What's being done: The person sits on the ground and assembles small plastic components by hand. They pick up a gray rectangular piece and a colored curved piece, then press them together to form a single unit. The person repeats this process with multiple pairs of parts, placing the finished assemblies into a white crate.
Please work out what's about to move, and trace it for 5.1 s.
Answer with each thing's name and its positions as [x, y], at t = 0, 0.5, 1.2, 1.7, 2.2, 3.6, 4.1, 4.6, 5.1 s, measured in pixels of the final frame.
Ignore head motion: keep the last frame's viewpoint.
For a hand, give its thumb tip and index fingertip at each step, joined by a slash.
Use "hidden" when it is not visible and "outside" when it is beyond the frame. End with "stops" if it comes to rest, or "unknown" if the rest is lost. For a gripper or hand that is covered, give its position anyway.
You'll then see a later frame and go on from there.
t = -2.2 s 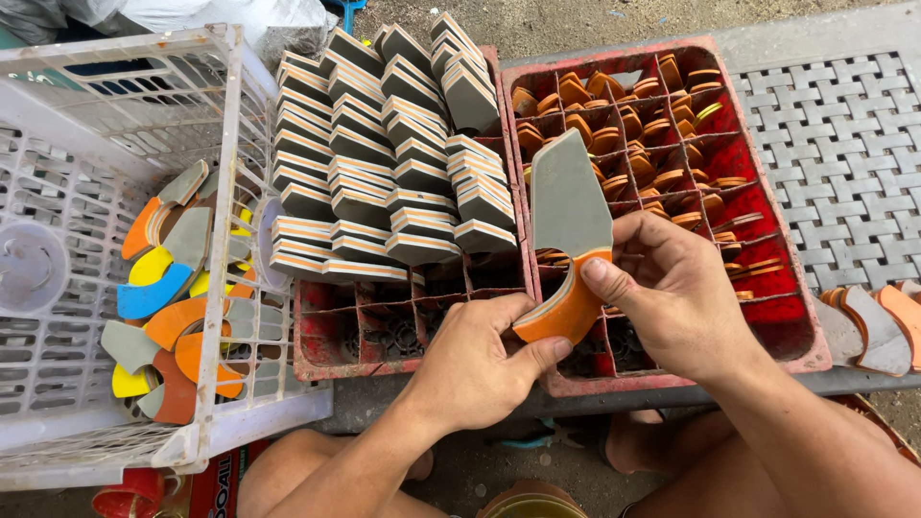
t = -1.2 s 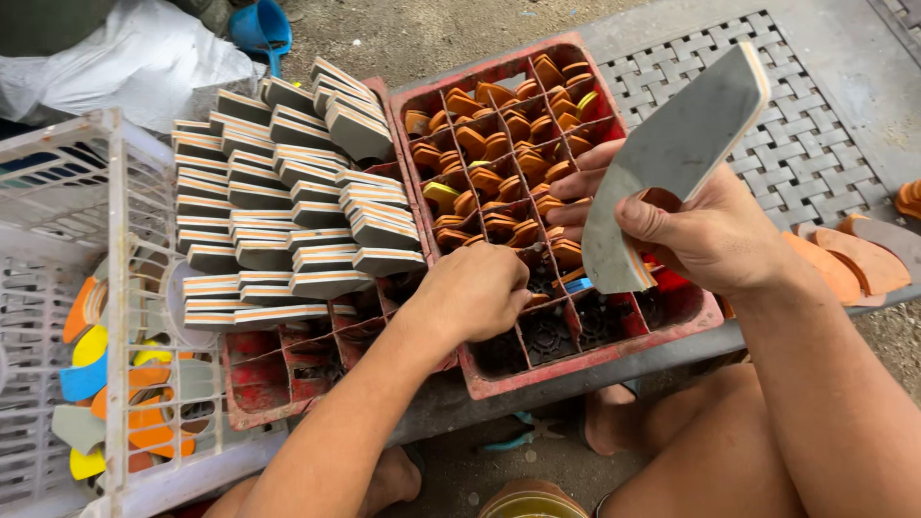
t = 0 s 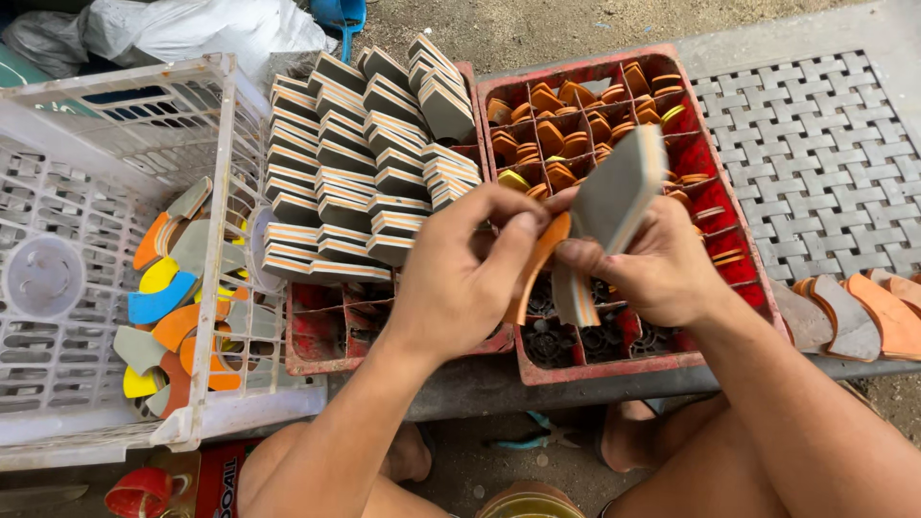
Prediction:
gray knife-shaped foam piece with orange handle: [604, 223] [592, 237] [567, 237] [567, 246] [562, 242] [524, 230] [530, 228] [559, 248] [571, 230]
orange curved foam handle piece: [538, 262] [515, 293] [528, 297] [527, 298] [526, 293] [515, 287] [518, 284] [528, 293] [531, 294]
left hand: [540, 218]/[536, 224] [528, 302]/[519, 269] [534, 303]/[535, 279] [531, 299]/[535, 282] [531, 296]/[533, 280] [529, 296]/[535, 276] [532, 298]/[548, 283] [538, 313]/[544, 292] [468, 266]/[536, 294]
right hand: [561, 247]/[550, 211] [547, 275]/[544, 232] [545, 279]/[549, 258] [537, 283]/[544, 259] [533, 279]/[541, 259] [520, 379]/[504, 227] [516, 369]/[512, 237] [534, 284]/[527, 265] [538, 266]/[529, 255]

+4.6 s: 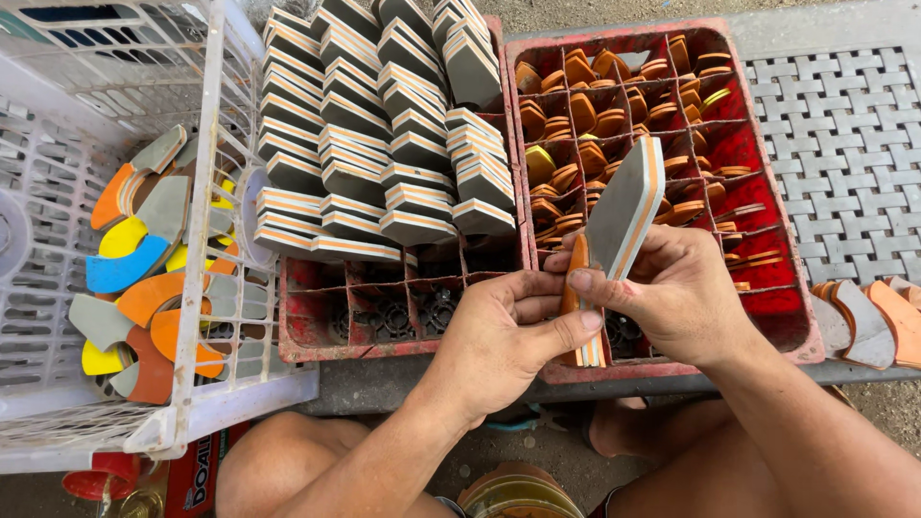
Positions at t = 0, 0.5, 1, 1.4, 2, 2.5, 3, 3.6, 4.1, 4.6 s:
gray knife-shaped foam piece with orange handle: [614, 245] [633, 227] [636, 297] [602, 265] [593, 250] [599, 248] [623, 249] [597, 271] [568, 286] [607, 303]
orange curved foam handle piece: [574, 291] [579, 294] [601, 359] [551, 324] [545, 312] [540, 303] [541, 302] [550, 306] [551, 343] [578, 354]
left hand: [591, 316]/[590, 291] [510, 256]/[580, 291] [587, 308]/[609, 345] [514, 267]/[570, 296] [466, 248]/[538, 279] [468, 235]/[521, 265] [470, 215]/[544, 268] [521, 248]/[578, 254] [557, 274]/[598, 323] [566, 293]/[600, 328]
right hand: [582, 281]/[572, 259] [592, 263]/[576, 248] [711, 218]/[583, 268] [684, 211]/[565, 215] [609, 253]/[571, 233] [583, 260]/[562, 246] [574, 240]/[591, 228] [551, 294]/[553, 272] [556, 310]/[556, 273] [678, 223]/[562, 265]

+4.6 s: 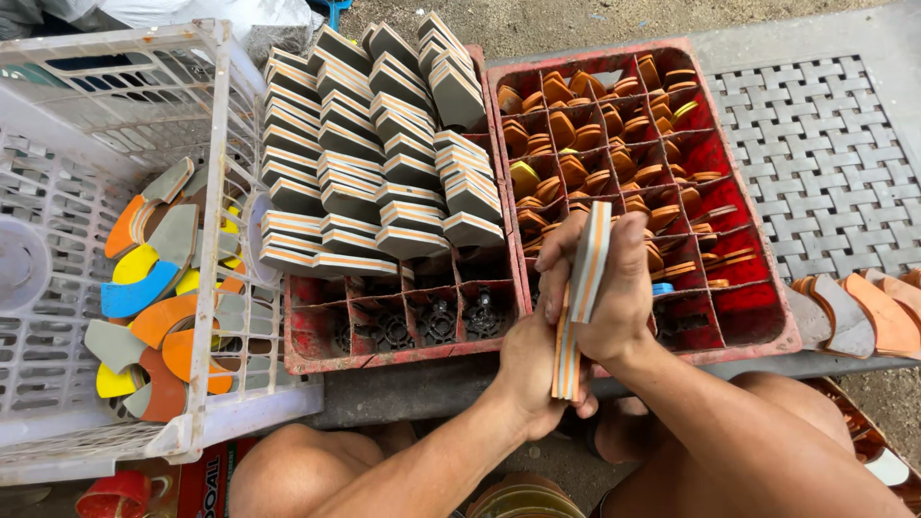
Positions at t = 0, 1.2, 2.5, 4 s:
gray knife-shaped foam piece with orange handle: [581, 295] hidden [200, 329] [200, 329]
orange curved foam handle piece: [558, 342] hidden [190, 365] [190, 365]
gray layered knife-shaped foam piece: hidden hidden [592, 312] [542, 292]
left hand: [555, 296]/[589, 328] [239, 297]/[194, 242] [561, 381]/[548, 323] [550, 336]/[550, 314]
right hand: [643, 221]/[546, 268] [636, 230]/[636, 200] [597, 341]/[577, 310] [696, 252]/[682, 246]

